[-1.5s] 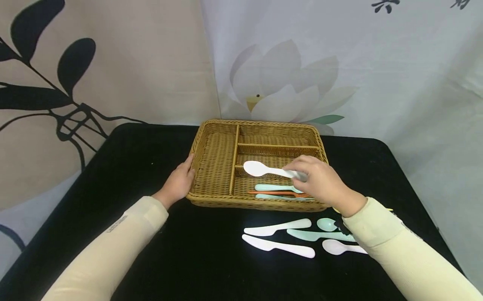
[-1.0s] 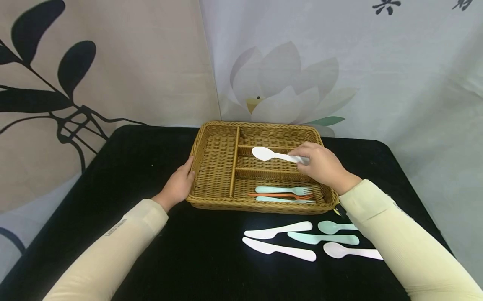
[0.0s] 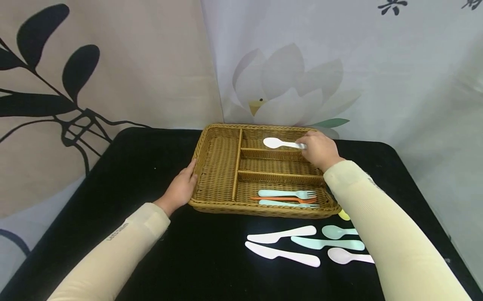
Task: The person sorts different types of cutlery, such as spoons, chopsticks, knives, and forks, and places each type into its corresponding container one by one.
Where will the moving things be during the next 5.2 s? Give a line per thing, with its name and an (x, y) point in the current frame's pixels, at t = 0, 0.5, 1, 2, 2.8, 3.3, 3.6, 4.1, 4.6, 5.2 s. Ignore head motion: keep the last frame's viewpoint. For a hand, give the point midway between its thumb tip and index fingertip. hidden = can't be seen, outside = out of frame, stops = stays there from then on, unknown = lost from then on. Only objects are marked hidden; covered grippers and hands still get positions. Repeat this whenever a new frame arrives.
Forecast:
white plastic spoon: (285, 144) (283, 144) (279, 147) (278, 153) stops
right hand: (296, 147) (295, 146) (291, 147) (291, 147) (304, 146) (325, 163) (339, 174) (351, 199) (355, 218) (359, 230)

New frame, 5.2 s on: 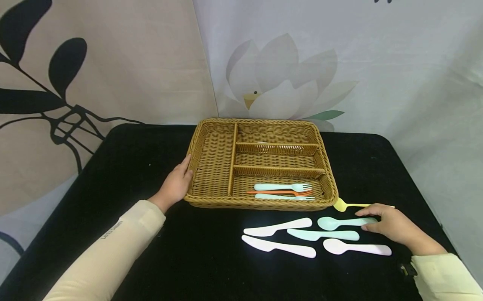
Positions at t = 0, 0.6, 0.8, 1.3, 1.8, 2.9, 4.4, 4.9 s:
mint green plastic spoon: (347, 222) (347, 222) (347, 222) (353, 211) (350, 190) (319, 147) (282, 137) (279, 139)
right hand: (354, 223) (353, 226) (352, 226) (359, 214) (356, 193) (328, 152) (291, 140) (289, 141)

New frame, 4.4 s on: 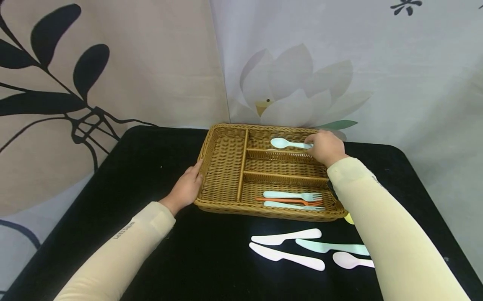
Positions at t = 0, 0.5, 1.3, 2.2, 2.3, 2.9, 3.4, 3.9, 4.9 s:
right hand: (302, 147) (300, 149) (297, 148) (311, 145) (317, 147) (351, 171) (363, 208) (368, 239) (373, 263)

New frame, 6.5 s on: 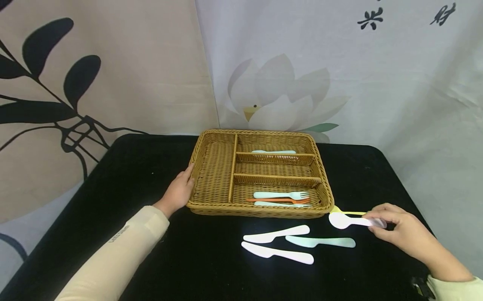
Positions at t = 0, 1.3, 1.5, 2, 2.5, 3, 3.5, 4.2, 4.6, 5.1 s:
pale pink plastic spoon: (357, 222) (316, 160) (311, 153) (294, 147) (282, 144) (277, 148) (274, 150) (272, 151) (271, 151) (275, 151)
right hand: (363, 224) (323, 164) (318, 157) (303, 150) (291, 147) (286, 149) (283, 150) (282, 150) (281, 151) (285, 145)

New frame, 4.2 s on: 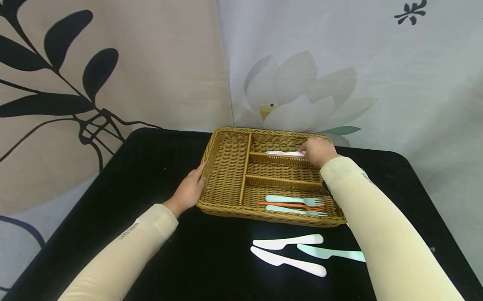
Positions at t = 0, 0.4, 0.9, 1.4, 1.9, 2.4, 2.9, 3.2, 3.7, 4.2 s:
yellow long-handled spoon: (377, 234) (377, 234) (377, 234) (377, 234) (377, 234) (377, 234) (377, 234) (377, 234) (387, 235) (386, 237)
right hand: (298, 153) (297, 154) (302, 147) (332, 150) (359, 174) (374, 198) (382, 218) (385, 225) (384, 229) (384, 229)

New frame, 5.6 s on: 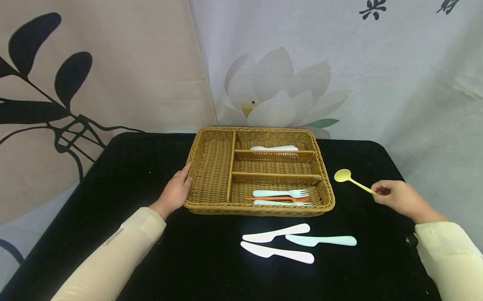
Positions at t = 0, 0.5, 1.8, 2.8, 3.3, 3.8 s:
yellow long-handled spoon: (360, 185) (344, 166) (306, 145) (285, 143) (281, 144) (275, 146)
right hand: (367, 197) (355, 179) (319, 153) (298, 144) (292, 145) (288, 145)

